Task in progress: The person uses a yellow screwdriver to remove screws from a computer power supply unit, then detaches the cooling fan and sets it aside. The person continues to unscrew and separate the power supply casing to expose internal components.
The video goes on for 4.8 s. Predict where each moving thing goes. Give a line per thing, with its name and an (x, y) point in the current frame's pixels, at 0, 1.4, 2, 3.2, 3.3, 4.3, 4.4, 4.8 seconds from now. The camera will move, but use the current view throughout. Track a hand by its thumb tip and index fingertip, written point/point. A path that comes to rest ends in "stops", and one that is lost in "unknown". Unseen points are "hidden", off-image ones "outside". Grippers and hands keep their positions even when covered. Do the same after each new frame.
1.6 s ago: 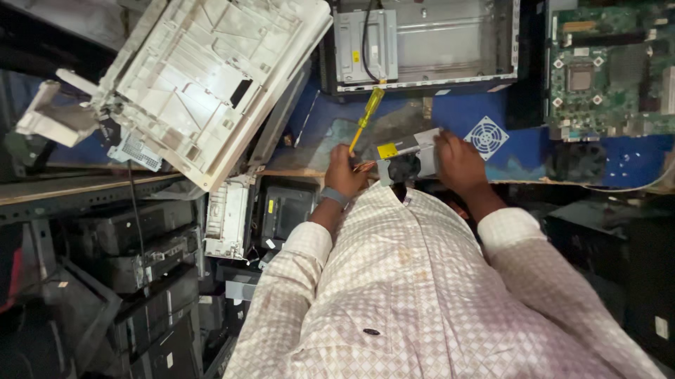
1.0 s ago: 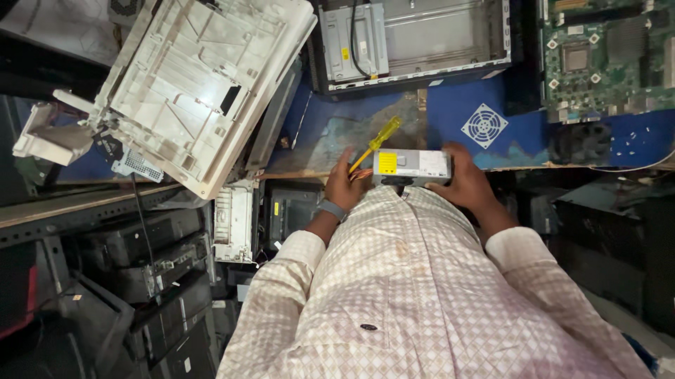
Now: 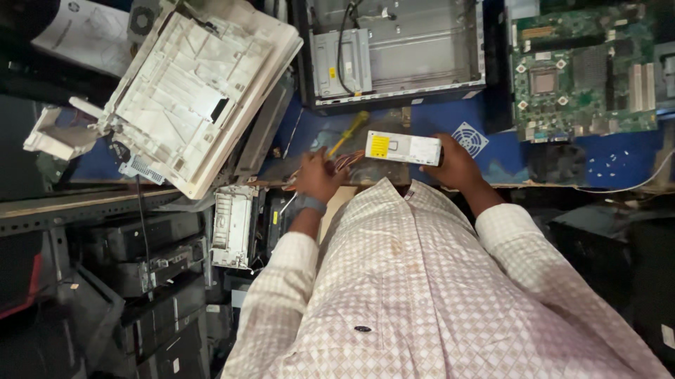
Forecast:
yellow screwdriver: (346, 137) (487, 137) (485, 136) (454, 135) (465, 130) hidden hidden hidden
left hand: (343, 173)/(323, 152) (466, 149)/(471, 139) (457, 147)/(464, 136) (447, 157)/(454, 140) (452, 148)/(457, 139) (459, 138)/(463, 127) (453, 138)/(455, 133) (459, 140)/(459, 132)
right hand: (423, 171)/(434, 139) (492, 152)/(492, 128) (506, 147)/(490, 122) (460, 147)/(462, 135) (463, 140)/(479, 124) (500, 146)/(492, 120) (509, 151)/(494, 120) (508, 151)/(492, 134)

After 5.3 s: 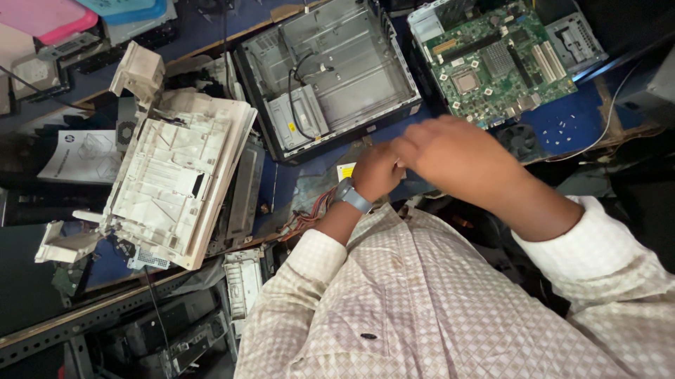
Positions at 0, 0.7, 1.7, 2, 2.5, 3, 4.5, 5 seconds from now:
yellow screwdriver: hidden hidden (345, 173) (316, 195) (321, 203) (331, 189) (390, 151) (389, 148)
left hand: (403, 163)/(405, 157) (395, 163)/(397, 159) (371, 171)/(362, 169) (344, 188)/(337, 189) (350, 197)/(340, 195) (352, 196)/(347, 191) (396, 184)/(382, 161) (395, 179)/(381, 160)
right hand: (415, 165)/(411, 155) (408, 167)/(388, 153) (407, 172)/(411, 163) (401, 165)/(407, 164) (408, 164)/(404, 159) (406, 163)/(404, 146) (404, 167)/(405, 164) (406, 160)/(405, 156)

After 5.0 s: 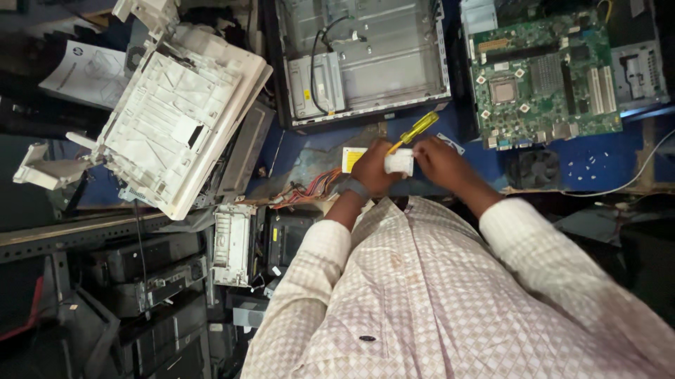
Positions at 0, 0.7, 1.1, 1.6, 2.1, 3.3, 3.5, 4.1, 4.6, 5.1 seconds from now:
yellow screwdriver: (404, 140) (369, 162) (373, 161) (368, 154) (376, 157) (385, 158) (382, 157) (398, 162) (395, 153) (390, 170)
left hand: (402, 173)/(392, 151) (391, 160)/(392, 159) (393, 159)/(395, 161) (391, 156)/(392, 157) (399, 157)/(401, 160) (405, 158)/(408, 160) (404, 158)/(407, 160) (413, 163)/(413, 160) (416, 157)/(414, 154) (402, 170)/(409, 164)
right hand: (418, 155)/(418, 152) (411, 170)/(409, 149) stops

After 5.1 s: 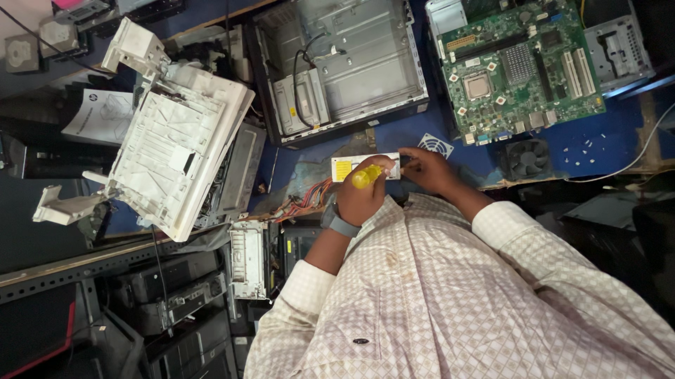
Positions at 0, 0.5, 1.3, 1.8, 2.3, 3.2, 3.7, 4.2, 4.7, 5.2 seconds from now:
yellow screwdriver: (372, 173) (370, 173) (374, 172) (373, 171) (372, 169) (382, 155) (394, 150) (391, 153) stops
left hand: (384, 171)/(391, 164) (385, 170)/(389, 164) (388, 170)/(392, 166) (389, 168)/(392, 165) (389, 168)/(392, 164) (405, 159)/(393, 153) (402, 159)/(399, 151) stops
right hand: (402, 173)/(400, 152) (403, 172)/(400, 152) (403, 172)/(401, 152) (403, 172)/(401, 151) (403, 173)/(402, 152) (402, 171)/(397, 152) (378, 161)/(365, 137) (379, 173)/(369, 141) (377, 173)/(363, 144) (384, 175)/(365, 157)

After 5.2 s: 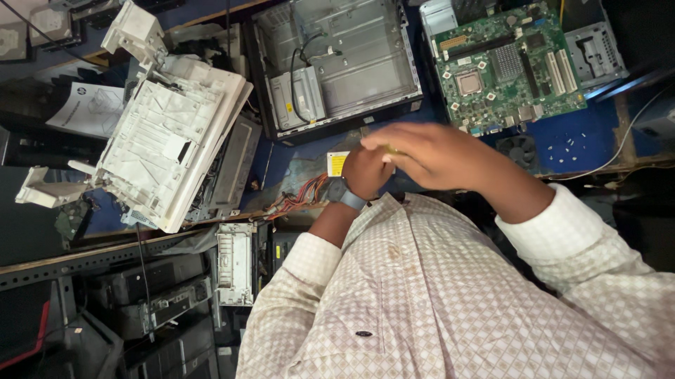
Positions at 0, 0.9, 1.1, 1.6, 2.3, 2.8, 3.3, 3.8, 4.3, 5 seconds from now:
yellow screwdriver: (387, 149) (414, 191) (414, 188) (412, 186) (413, 187) (413, 191) (401, 190) (400, 192) (394, 195) (385, 213)
silver power supply unit with yellow label and wires: (356, 163) (354, 151) (354, 150) (352, 148) (353, 148) (353, 152) (354, 154) (349, 155) (349, 155) (355, 158)
left hand: (396, 158)/(393, 149) (405, 172)/(415, 171) (409, 171)/(418, 172) (407, 167)/(417, 170) (407, 169)/(416, 171) (404, 164)/(416, 164) (405, 167)/(413, 166) (400, 163)/(410, 166) (399, 165)/(407, 165) (393, 173)/(406, 174)
right hand: (387, 161)/(368, 143) (410, 235)/(415, 236) (408, 231)/(410, 234) (405, 227)/(404, 230) (405, 228)/(404, 231) (392, 222)/(402, 203) (376, 248)/(380, 213) (371, 236)/(384, 209) (370, 243)/(370, 214) (406, 168)/(407, 159)

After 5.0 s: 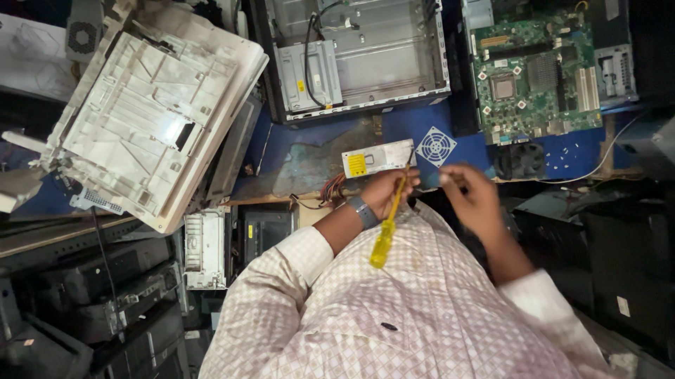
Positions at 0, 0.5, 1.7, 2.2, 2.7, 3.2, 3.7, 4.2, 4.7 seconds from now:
yellow screwdriver: (392, 213) (343, 217) (401, 135) (397, 140) (400, 141) (404, 140) (405, 145) (391, 192) (399, 195)
silver power supply unit with yellow label and wires: (378, 159) (381, 155) (381, 157) (385, 158) stops
left hand: (404, 172)/(417, 174) (374, 176)/(371, 145) (414, 167)/(416, 144) (415, 169)/(416, 136) (417, 170)/(415, 141) (420, 167)/(422, 139) (419, 171)/(425, 134) (387, 200)/(404, 176) (361, 193)/(353, 174)
right hand: (442, 180)/(443, 170) (415, 147)/(417, 146) (410, 161)/(411, 141) (415, 170)/(414, 134) (413, 172)/(420, 139) (422, 158)/(419, 152) (485, 178)/(485, 174) (580, 154)/(585, 155) (506, 180)/(517, 168)

